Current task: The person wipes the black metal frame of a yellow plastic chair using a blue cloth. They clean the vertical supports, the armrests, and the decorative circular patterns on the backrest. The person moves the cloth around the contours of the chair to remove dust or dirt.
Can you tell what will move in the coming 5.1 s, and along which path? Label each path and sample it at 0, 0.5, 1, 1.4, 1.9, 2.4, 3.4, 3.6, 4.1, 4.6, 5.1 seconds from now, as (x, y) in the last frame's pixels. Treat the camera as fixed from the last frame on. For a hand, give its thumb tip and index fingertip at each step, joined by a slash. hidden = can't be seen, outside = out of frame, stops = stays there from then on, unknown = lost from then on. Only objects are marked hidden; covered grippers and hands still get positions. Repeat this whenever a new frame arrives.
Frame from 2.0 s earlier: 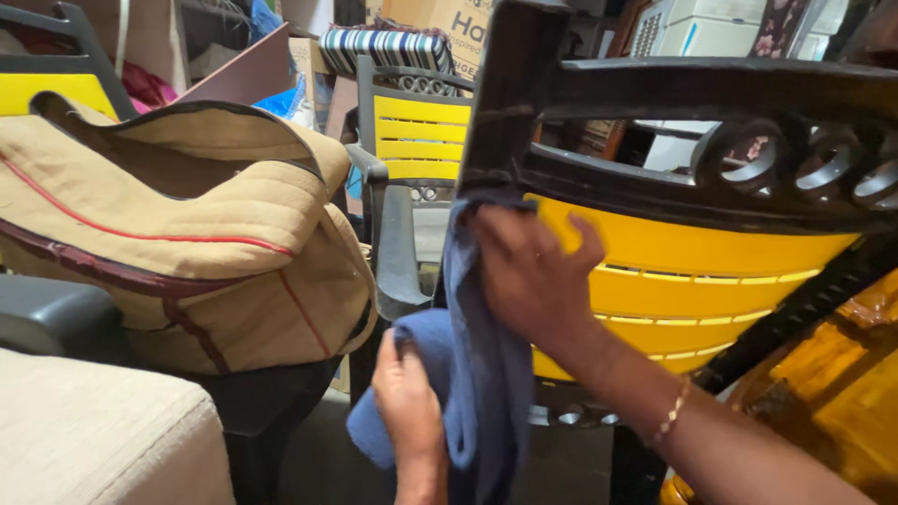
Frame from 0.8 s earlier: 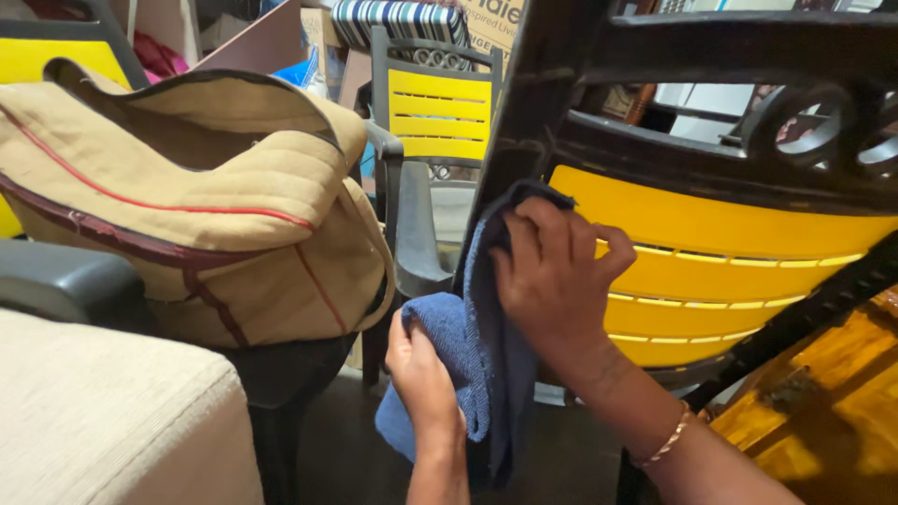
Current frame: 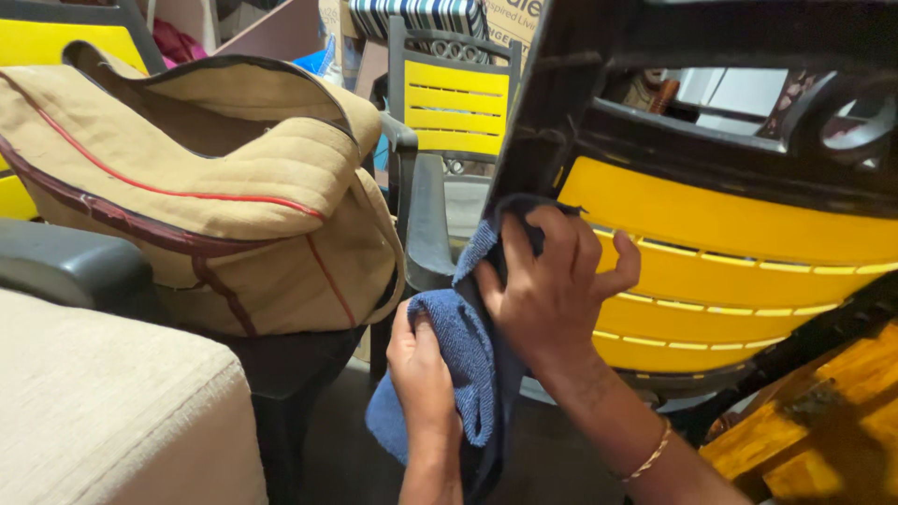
blue cloth: (470, 353) (477, 369) (471, 364) (466, 357) (481, 367) (474, 384) (471, 393) (479, 404) (467, 402) (492, 416) (467, 408)
yellow plastic chair with black frame: (695, 306) (695, 306) (695, 306) (695, 306) (678, 300) (664, 303) (657, 300) (660, 300) (659, 304) stops
left hand: (422, 307)/(440, 298) (446, 312)/(460, 303) (439, 313)/(451, 302) (433, 314)/(421, 298) (453, 335)/(441, 315) (470, 338)/(483, 328) (470, 324)/(475, 339) (471, 321)/(472, 339) (469, 322)/(471, 330) (475, 323)/(466, 342) (484, 329)/(484, 334)
right hand: (483, 255)/(508, 220) (497, 274)/(509, 250) (494, 267)/(493, 239) (494, 273)/(493, 229) (491, 275)/(488, 236) (516, 305)/(531, 276) (498, 322)/(503, 292) (520, 349)/(522, 337) (483, 320)/(504, 294) (535, 333)/(559, 317) (491, 348)/(540, 293)

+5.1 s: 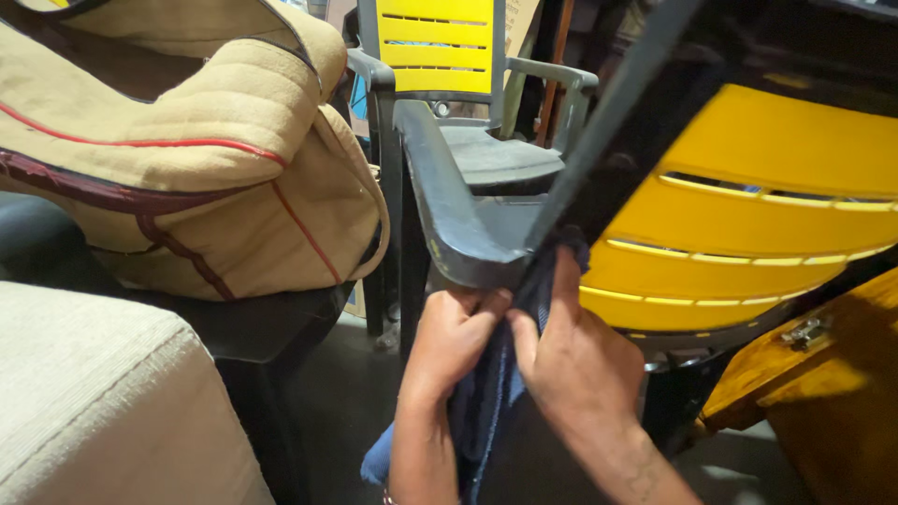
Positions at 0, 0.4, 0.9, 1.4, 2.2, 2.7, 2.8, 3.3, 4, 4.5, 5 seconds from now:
blue cloth: (488, 386) (526, 397) (512, 389) (498, 409) (504, 400) (479, 407) (485, 424) (475, 402) (466, 451) (477, 427) (478, 387)
yellow plastic chair with black frame: (702, 258) (712, 255) (715, 253) (707, 247) (703, 250) (679, 240) (679, 245) (662, 250) (630, 284) stops
left hand: (503, 294)/(501, 299) (521, 302)/(525, 290) (513, 312)/(511, 309) (504, 301)/(509, 314) (496, 300)/(500, 301) (493, 317)/(498, 293) (486, 320)/(492, 306) (467, 333)/(480, 307) (482, 326)/(496, 304) (430, 290)/(500, 301) (444, 286)/(517, 301)
right hand: (513, 316)/(571, 248) (579, 307)/(592, 284) (548, 321)/(586, 249) (539, 362)/(545, 332) (559, 335)/(565, 300) (517, 376)/(516, 330) (532, 389)/(532, 355) (494, 373)/(503, 348) (489, 378)/(498, 353) (482, 367)/(506, 348) (504, 346)/(516, 329)

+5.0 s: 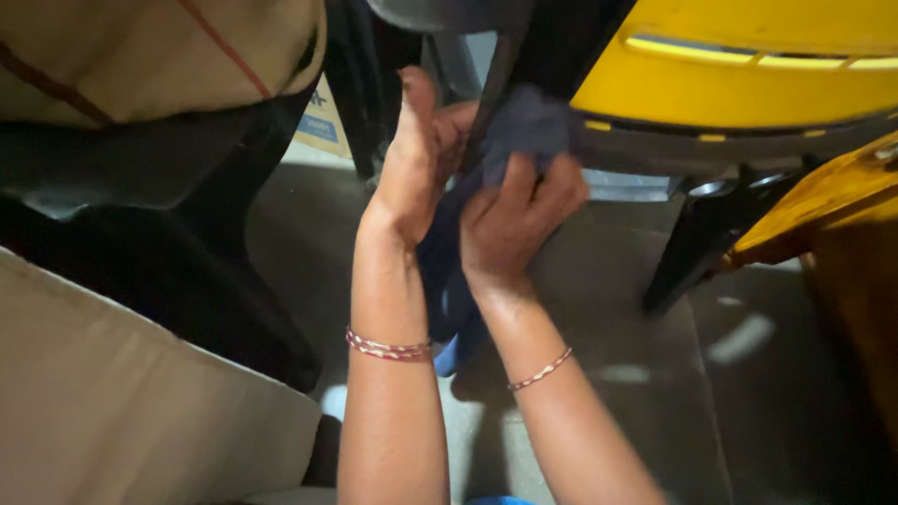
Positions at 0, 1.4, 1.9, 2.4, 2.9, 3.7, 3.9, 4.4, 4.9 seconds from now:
blue cloth: (460, 231) (505, 276) (461, 303) (482, 282) (467, 302) (471, 313) (471, 320) (470, 305) (456, 337)
yellow plastic chair with black frame: (730, 49) (733, 54) (741, 65) (752, 47) (732, 61) (733, 63) (733, 66) (733, 75) (726, 69)
left hand: (402, 64)/(525, 107) (458, 84)/(498, 87) (476, 93)/(501, 103) (489, 96)/(519, 90) (484, 100)/(513, 84) (473, 96)/(504, 78) (475, 98)/(504, 76) (484, 99)/(515, 76) (493, 108)/(523, 75)
right hand: (501, 177)/(519, 149) (460, 198)/(495, 164) (463, 204)/(522, 143) (510, 224)/(537, 202) (477, 218)/(497, 182) (483, 233)/(489, 209) (490, 240)/(499, 220) (479, 231)/(492, 182) (451, 311)/(465, 268)

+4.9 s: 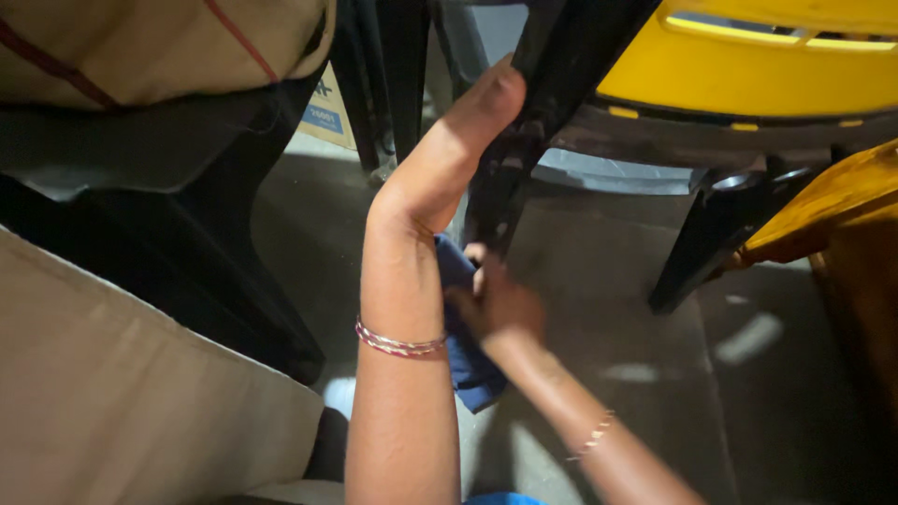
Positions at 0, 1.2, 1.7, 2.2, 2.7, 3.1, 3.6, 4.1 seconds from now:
blue cloth: (463, 323) (482, 253) (476, 255) (506, 214) (598, 235) (647, 283) (766, 217) (654, 224)
yellow plastic chair with black frame: (751, 39) (730, 78) (723, 76) (734, 51) (743, 30) outside outside outside
left hand: (510, 81)/(539, 50) (486, 92)/(520, 98) (469, 93)/(508, 100) (464, 80)/(513, 89) (452, 79)/(502, 90) (545, 70)/(534, 62) (586, 67)/(508, 66) (405, 56)/(452, 43)
right hand: (457, 296)/(472, 254) (500, 237)/(510, 206) (495, 219)/(493, 192) (504, 204)/(501, 192) (532, 191)/(533, 184) (674, 218)/(700, 197) (805, 182)/(855, 162) (697, 119)/(713, 135)

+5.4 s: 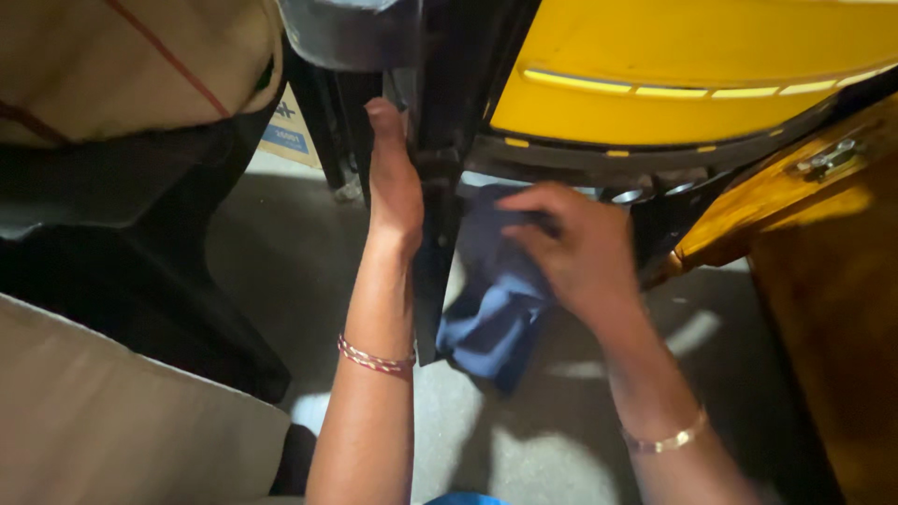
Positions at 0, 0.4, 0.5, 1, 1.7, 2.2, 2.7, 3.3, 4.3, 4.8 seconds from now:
blue cloth: (495, 288) (459, 259) (474, 291) (488, 281) (660, 268) (678, 280) (661, 273) (647, 264) (662, 282) (644, 283)
yellow plastic chair with black frame: (652, 59) (653, 47) (664, 44) (677, 28) (654, 41) (649, 52) (637, 55) (673, 53) (660, 54) (674, 52)
left hand: (371, 107)/(429, 85) (373, 103)/(428, 81) (374, 101)/(422, 79) (380, 100)/(410, 113) (381, 108)/(398, 88) (380, 118)/(387, 94) (368, 117)/(385, 92) (613, 215)/(593, 204) (568, 171)/(578, 164) (582, 170)/(590, 157)
right hand: (524, 216)/(525, 185) (489, 194)/(478, 168) (497, 227)/(486, 203) (497, 215)/(483, 187) (732, 205)/(738, 164) (772, 179)/(795, 147) (711, 234)/(707, 211) (721, 207)/(719, 188) (717, 202)/(749, 182) (654, 204)/(683, 177)

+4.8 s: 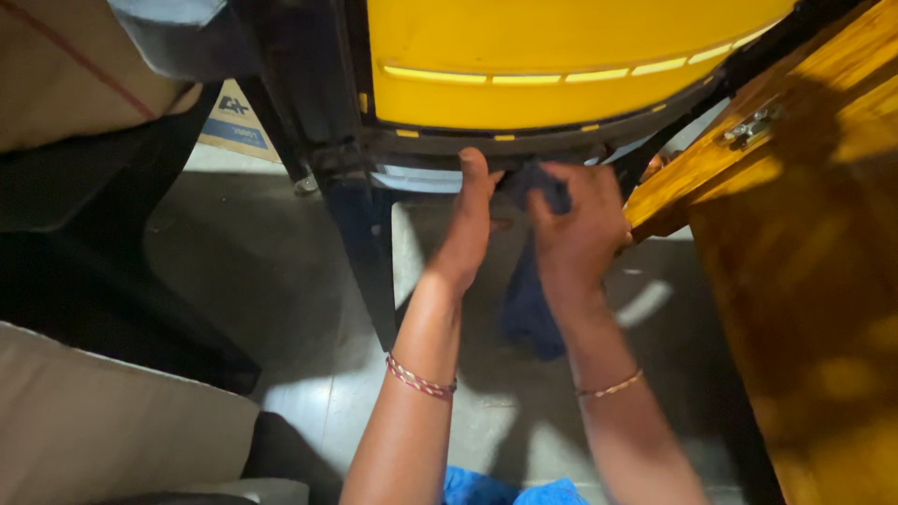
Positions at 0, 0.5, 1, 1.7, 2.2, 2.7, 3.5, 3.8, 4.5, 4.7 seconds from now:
blue cloth: (530, 267) (514, 286) (519, 276) (530, 281) (540, 268) (526, 263) (559, 272) (528, 284) (579, 290) (601, 271)
yellow plastic chair with black frame: (540, 49) (533, 57) (521, 81) (522, 82) (518, 84) (524, 87) (517, 58) stops
left hand: (463, 165)/(492, 150) (461, 169)/(482, 156) (472, 167)/(486, 150) (471, 175)/(487, 161) (478, 173)/(491, 162) (474, 174)/(490, 167) (538, 249)/(498, 203) (521, 213)/(512, 197) (540, 267)/(520, 251) (498, 214)/(484, 218)
right hand: (536, 192)/(553, 167) (530, 192)/(561, 168) (540, 207)/(539, 174) (561, 203)/(570, 189) (563, 182)/(582, 186) (569, 199)/(581, 179) (604, 182)/(585, 184) (602, 214)/(600, 199) (704, 175)/(646, 167) (700, 182)/(652, 148)

